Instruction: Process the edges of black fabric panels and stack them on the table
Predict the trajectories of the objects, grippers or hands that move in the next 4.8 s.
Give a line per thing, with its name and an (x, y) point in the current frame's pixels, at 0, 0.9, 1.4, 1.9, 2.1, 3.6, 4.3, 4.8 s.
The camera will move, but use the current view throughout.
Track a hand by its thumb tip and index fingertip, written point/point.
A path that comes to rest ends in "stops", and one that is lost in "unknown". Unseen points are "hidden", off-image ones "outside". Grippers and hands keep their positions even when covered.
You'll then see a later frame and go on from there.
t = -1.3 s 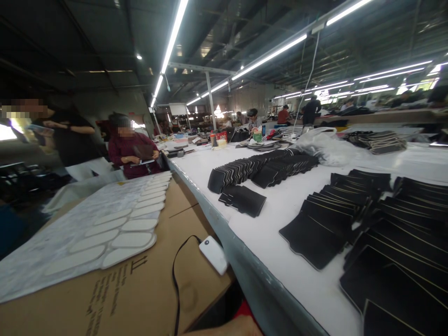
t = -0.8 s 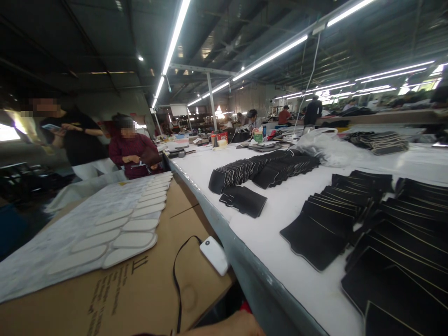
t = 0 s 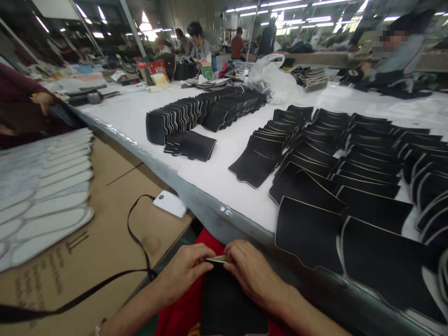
black fabric panel: (231, 303) (232, 306) (233, 302) (232, 300) (234, 300) (232, 261) (207, 145) (210, 149)
black fabric panel: (252, 166) (252, 166) (252, 166) (252, 166) (252, 166) (252, 166) (252, 166) (249, 158)
left hand: (211, 265)/(217, 267) (224, 265)/(223, 274) (224, 266)/(230, 273) (223, 266)/(226, 273) (226, 266)/(229, 274) (214, 252)/(216, 253) (242, 157)/(234, 140) (246, 175)/(246, 180)
right hand: (226, 264)/(227, 265) (225, 264)/(231, 270) (236, 270)/(232, 267) (241, 270)/(239, 272) (243, 269)/(243, 273) (251, 237)/(253, 257) unknown

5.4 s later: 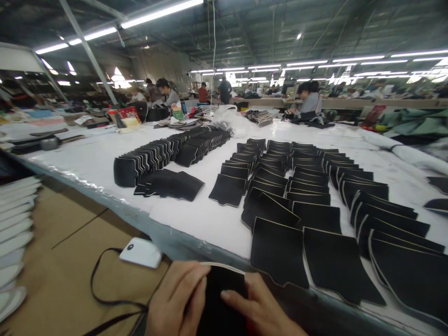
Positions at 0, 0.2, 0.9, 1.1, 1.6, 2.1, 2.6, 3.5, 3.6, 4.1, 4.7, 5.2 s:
black fabric panel: (221, 301) (217, 332) outside outside outside outside outside outside outside outside outside outside
left hand: (202, 276)/(212, 264) (214, 283)/(211, 301) (209, 303)/(213, 310) (211, 299)/(213, 307) (210, 301)/(212, 306) (211, 311)/(213, 316) (213, 297)/(213, 304) (208, 315)/(206, 335) (208, 317)/(207, 335) (210, 317)/(218, 325) (222, 310)/(229, 322) (228, 306)/(229, 323)
right hand: (223, 294)/(213, 286) (228, 323)/(226, 331) (226, 327)/(224, 327) (230, 312)/(222, 287) (218, 310)/(215, 304) (215, 317)/(222, 318) outside (225, 306)/(229, 315) (225, 306)/(229, 313) (224, 305)/(228, 312) (230, 311)/(226, 306) (230, 307)/(230, 313)

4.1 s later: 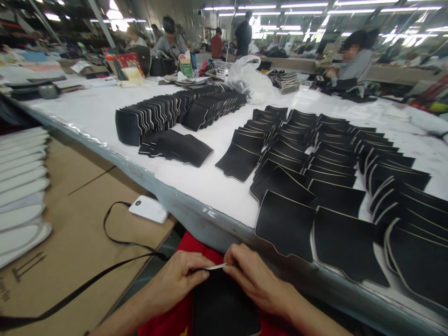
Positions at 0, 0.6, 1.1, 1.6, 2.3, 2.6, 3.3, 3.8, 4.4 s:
black fabric panel: (223, 304) (224, 304) (225, 302) (225, 299) (231, 243) (227, 217) (200, 159) stops
black fabric panel: (237, 161) (237, 161) (237, 161) (237, 161) (237, 161) (237, 161) (242, 162) (236, 169) (251, 229)
left hand: (212, 273)/(219, 279) (224, 269)/(229, 278) (230, 266)/(230, 280) (232, 263)/(228, 279) (223, 225)/(219, 234) (217, 174)/(222, 179) (237, 157)/(230, 140) (234, 143)/(231, 150) (252, 190)/(245, 209)

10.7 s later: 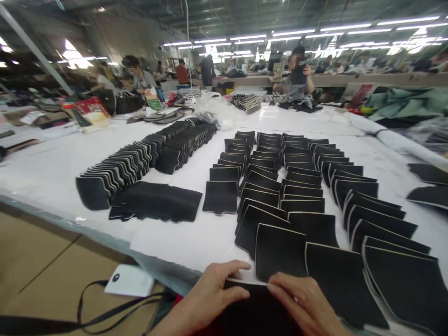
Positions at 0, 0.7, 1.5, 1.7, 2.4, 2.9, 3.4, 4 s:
black fabric panel: (252, 310) (188, 199) (191, 208) stops
black fabric panel: (221, 197) (221, 197) (255, 240) (252, 289) (240, 316) (239, 311) (234, 328) outside
left hand: (249, 295)/(255, 273) (203, 200)/(197, 189) (245, 266)/(262, 251) (234, 265)/(238, 246) (236, 278)/(235, 292) (236, 282)/(233, 290) (237, 285)/(231, 290) (232, 286)/(231, 291)
right hand: (269, 282)/(271, 303) (266, 260)/(259, 250) (268, 228)/(260, 220) (261, 263)/(254, 260) (244, 278)/(243, 281) (321, 230)/(302, 229) (239, 304)/(237, 293) outside

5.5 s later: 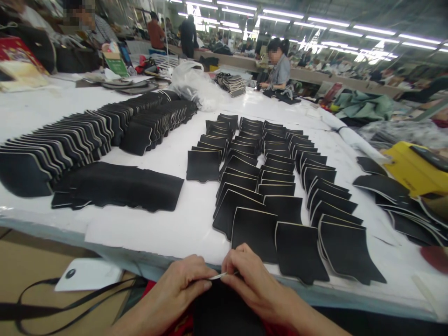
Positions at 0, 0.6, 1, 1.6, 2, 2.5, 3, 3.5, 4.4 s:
black fabric panel: (223, 312) (231, 310) (231, 311) (231, 310) (231, 307) (225, 280) (185, 203) (163, 194) (141, 187)
bunch of overlapping black panels: (115, 187) (115, 187) (115, 187) (115, 187) (115, 187) (115, 187) (115, 187) (122, 188) (123, 176)
left hand: (213, 282)/(220, 295) (225, 276)/(235, 285) (232, 278)/(228, 295) (231, 277)/(223, 295) (237, 271)/(217, 286) (209, 270)/(198, 284) (116, 177)/(119, 176) (78, 172)/(63, 176) (113, 169)/(110, 157)
right hand: (222, 276)/(226, 282) (234, 285)/(234, 280) (230, 283)/(234, 282) (239, 281)/(242, 285) (235, 271)/(245, 284) (234, 246)/(243, 265) (193, 192)/(190, 187) (149, 167)/(167, 174) (137, 199)/(152, 162)

